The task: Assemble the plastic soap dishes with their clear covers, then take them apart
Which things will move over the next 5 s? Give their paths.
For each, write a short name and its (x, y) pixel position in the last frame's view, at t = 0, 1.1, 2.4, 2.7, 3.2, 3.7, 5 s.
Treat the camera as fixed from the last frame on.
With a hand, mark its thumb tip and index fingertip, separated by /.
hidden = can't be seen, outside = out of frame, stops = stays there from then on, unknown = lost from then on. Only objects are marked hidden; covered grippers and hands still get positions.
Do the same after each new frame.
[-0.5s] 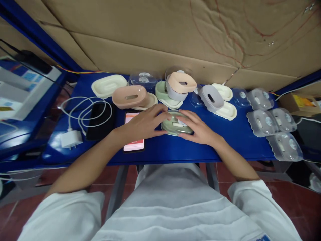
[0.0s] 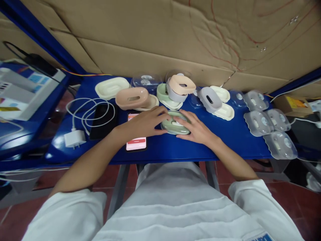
green soap dish with clear cover: (176, 124) (274, 108) stops
lavender soap dish: (210, 99) (210, 99) (180, 120) (181, 120) (180, 117) (179, 119) (175, 122)
cream soap dish tray: (223, 112) (223, 112) (207, 116) (189, 128) (189, 128) (180, 128) hidden
clear plastic cover: (196, 100) (196, 100) (196, 100) (196, 100) (196, 100) (196, 100) (175, 119)
left hand: (166, 130)/(170, 121) (166, 130)/(168, 126) (171, 128)/(171, 125) (172, 127)/(171, 124) (171, 124)/(171, 120) (168, 127)/(169, 125) (170, 128)/(175, 118)
right hand: (177, 136)/(173, 119) (240, 108)/(243, 100) (204, 120)/(201, 120) (206, 115)/(200, 109) (195, 123)/(192, 105) (187, 132)/(182, 121) (181, 133)/(175, 122)

